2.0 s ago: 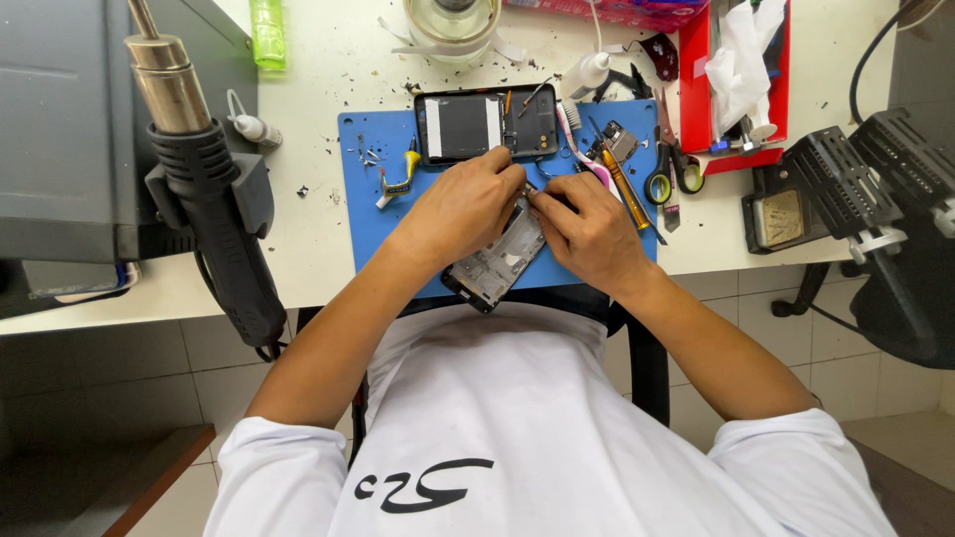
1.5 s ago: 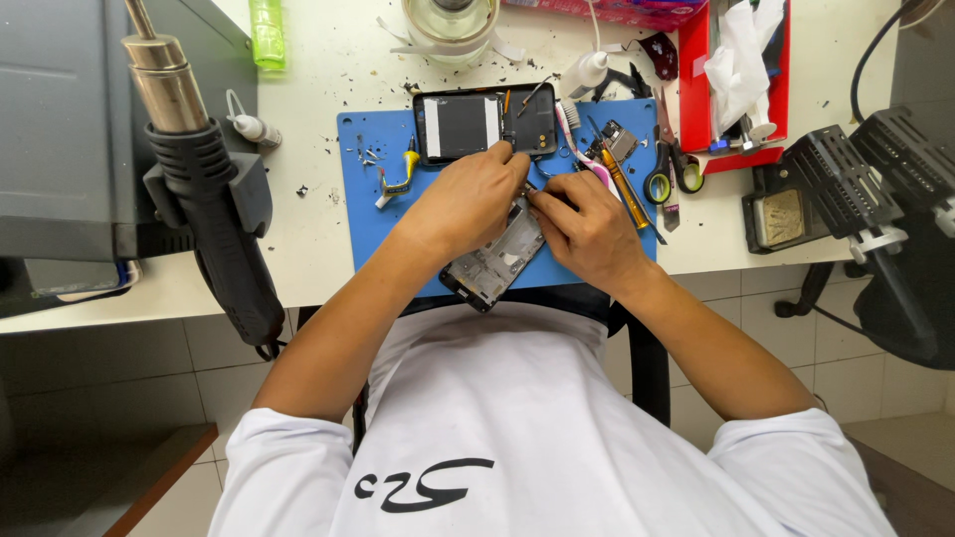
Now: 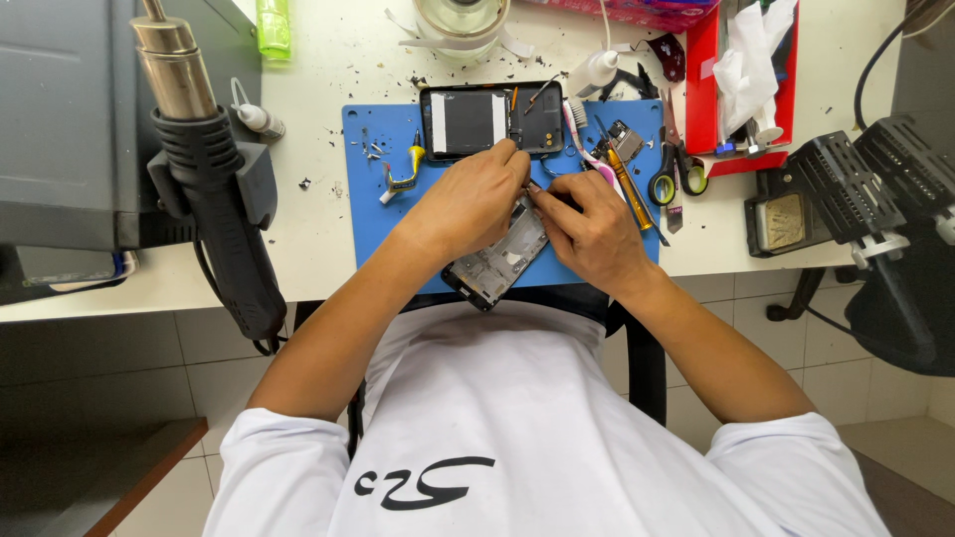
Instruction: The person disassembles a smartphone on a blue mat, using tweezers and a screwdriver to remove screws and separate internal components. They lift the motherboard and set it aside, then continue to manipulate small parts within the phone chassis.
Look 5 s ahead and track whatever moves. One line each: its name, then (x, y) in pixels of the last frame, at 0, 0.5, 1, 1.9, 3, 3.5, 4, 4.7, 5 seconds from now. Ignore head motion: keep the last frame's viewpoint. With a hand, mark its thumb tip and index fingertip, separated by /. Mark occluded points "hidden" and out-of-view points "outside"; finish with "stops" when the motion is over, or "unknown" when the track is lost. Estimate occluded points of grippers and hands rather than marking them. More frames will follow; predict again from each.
thin teal metal precision tool: hidden hidden hidden hidden hidden hidden (604, 210) (595, 219) (617, 186)
right hand: (541, 201)/(535, 196) (539, 200)/(530, 196) (540, 200)/(530, 194) (539, 205)/(533, 196) (543, 206)/(540, 199) (542, 207)/(536, 198) (611, 180)/(607, 172) (588, 217)/(594, 215) (606, 188)/(610, 190)

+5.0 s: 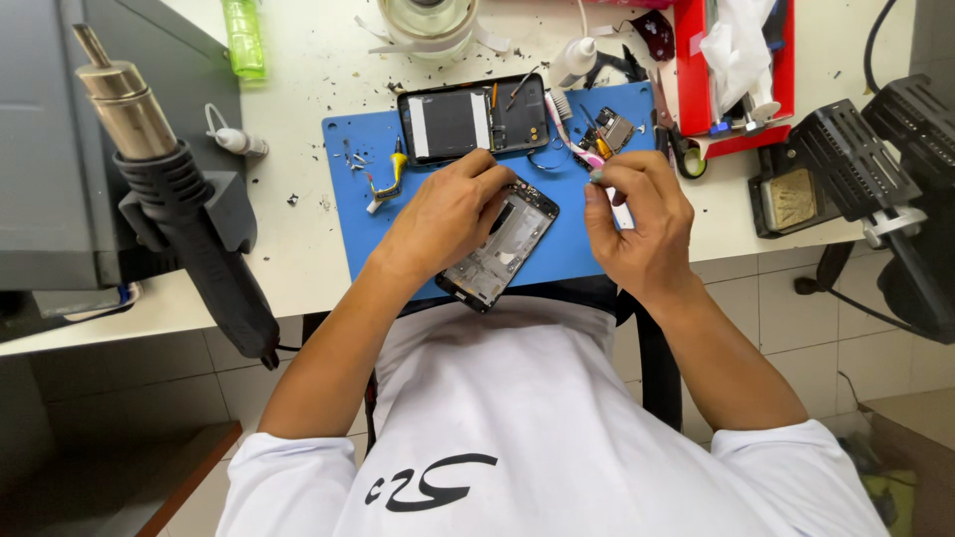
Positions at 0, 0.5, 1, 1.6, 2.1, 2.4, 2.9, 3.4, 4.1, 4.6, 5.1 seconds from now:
thin teal metal precision tool: (600, 180) (615, 215) (585, 223) (573, 222) stops
right hand: (591, 182)/(595, 183) (576, 196)/(581, 187) (536, 207)/(547, 196) (528, 204)/(536, 196) (527, 206)/(531, 201) (527, 206)/(531, 201) (526, 204)/(529, 199) (528, 207)/(534, 201) stops

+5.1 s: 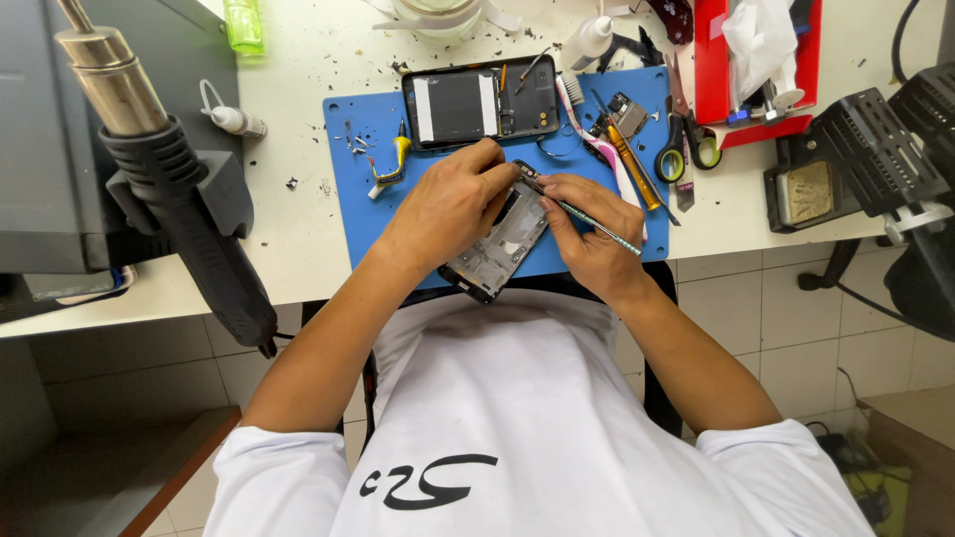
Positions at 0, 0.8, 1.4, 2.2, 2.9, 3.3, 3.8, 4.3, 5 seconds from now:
thin teal metal precision tool: (583, 218) (581, 228) (604, 212) (616, 209) (614, 195) (616, 184) (618, 181) (616, 181) (623, 191)
left hand: (505, 181)/(506, 187) (503, 182)/(507, 188) (504, 182)/(509, 187) (518, 184)/(515, 176) (517, 246)/(517, 195) (518, 248)/(520, 200) stops
right hand: (539, 196)/(545, 191) (538, 200)/(541, 199) (554, 191)/(564, 188) (572, 186)/(580, 180) (562, 187)/(561, 173) (562, 185)/(558, 170) (561, 181)/(559, 168) (560, 181)/(558, 170) (568, 185)/(568, 173)

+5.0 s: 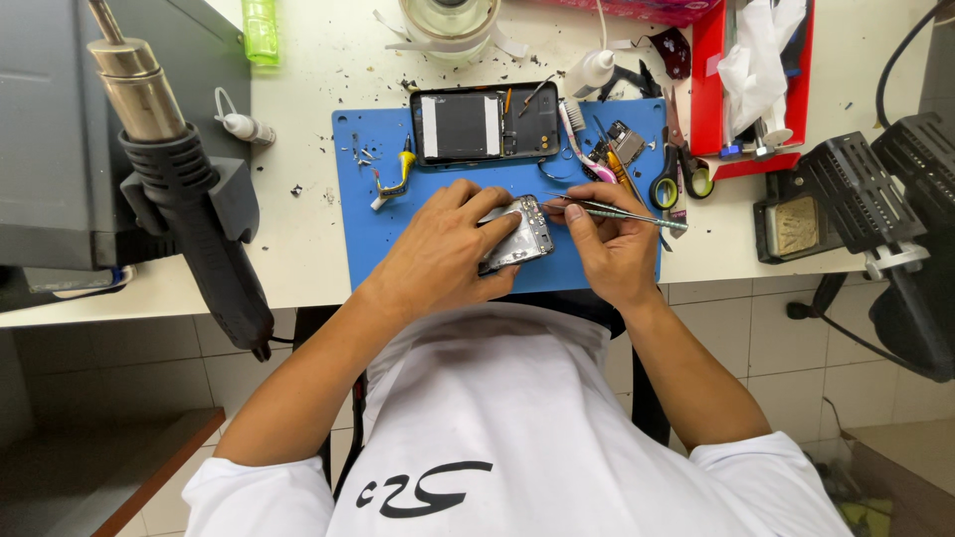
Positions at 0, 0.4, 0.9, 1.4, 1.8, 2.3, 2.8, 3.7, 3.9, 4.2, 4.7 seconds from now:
thin teal metal precision tool: (619, 213) (612, 221) (597, 243) (595, 242) (595, 242) (599, 242) (576, 258) (568, 259) stops
left hand: (511, 267)/(518, 221) (505, 272)/(518, 219) (504, 276)/(520, 206) (511, 279)/(524, 198) (512, 278)/(524, 196) (510, 279)/(522, 198) stops
right hand: (567, 204)/(567, 193) (562, 211)/(562, 204) (553, 223)/(553, 217) (551, 220)/(551, 216) (552, 219)/(552, 215) (559, 218)/(560, 217) (541, 230)/(546, 219) (535, 232)/(539, 221) stops

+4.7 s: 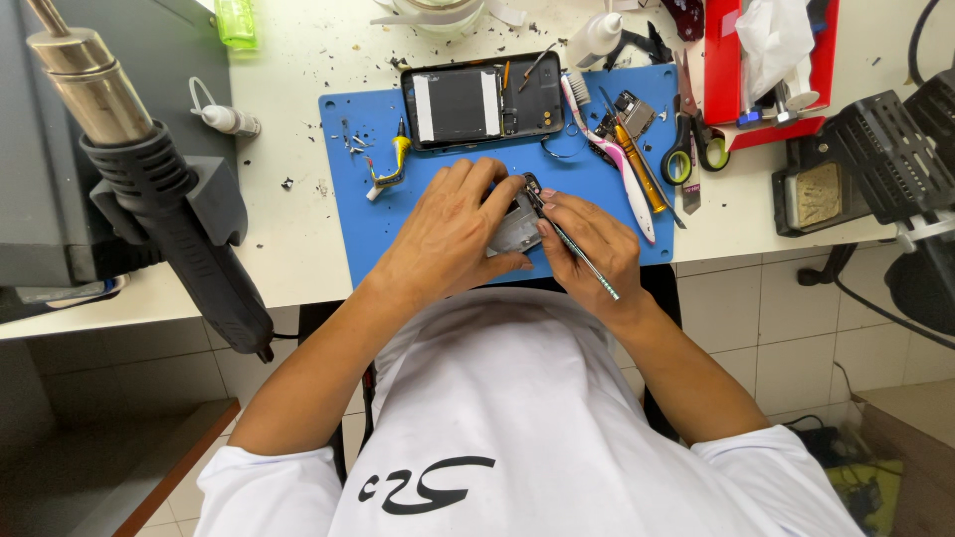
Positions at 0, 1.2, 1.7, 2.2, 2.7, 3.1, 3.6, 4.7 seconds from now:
thin teal metal precision tool: (575, 246) (596, 242) (644, 248) (558, 238) (548, 234) (554, 239) (646, 138) (604, 174)
right hand: (538, 219)/(541, 209) (554, 213)/(556, 205) (597, 221)/(585, 220) (550, 214)/(538, 205) (545, 214)/(531, 198) (559, 222)/(535, 196) (603, 172)/(588, 153) (566, 174)/(560, 167)

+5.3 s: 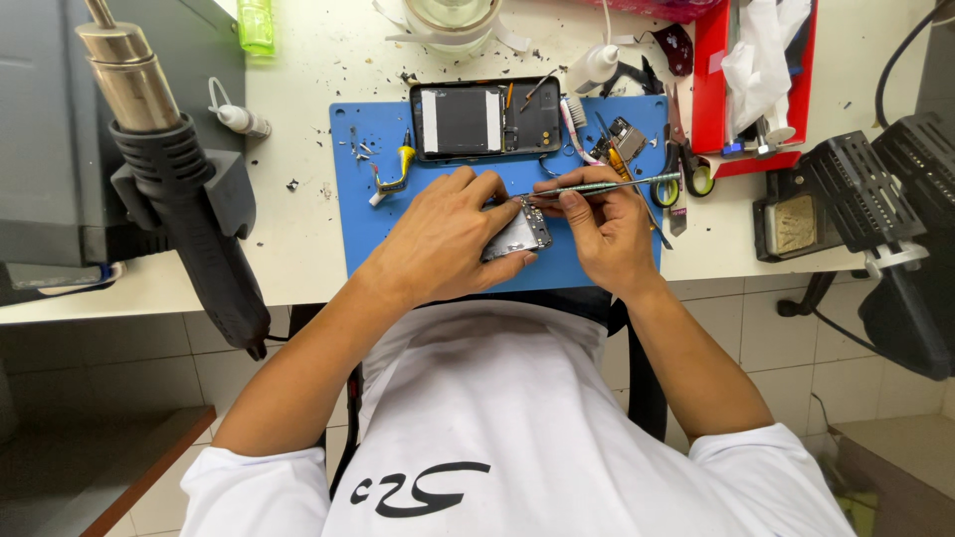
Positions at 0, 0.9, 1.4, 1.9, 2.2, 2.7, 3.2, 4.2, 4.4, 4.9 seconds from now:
thin teal metal precision tool: (597, 186) (597, 189) (595, 189) (592, 193) (594, 193) (605, 187) (606, 181) (578, 208) (542, 203) (530, 200)
left hand: (526, 255)/(519, 206) (528, 255)/(520, 208) (528, 256)/(519, 207) (527, 257)/(525, 204) (526, 257)/(523, 207) (525, 258)/(521, 205) (522, 257)/(520, 203) (500, 275)/(495, 173) (477, 268)/(491, 180) (482, 258)/(498, 185)
right hand: (560, 187)/(556, 182) (556, 187)/(553, 187) (555, 187)/(553, 187) (552, 192)/(551, 190) (554, 193)/(553, 192) (573, 181)/(564, 181) (572, 181)/(564, 179) (566, 218)/(574, 192) (563, 219)/(557, 193) (558, 213)/(549, 194)

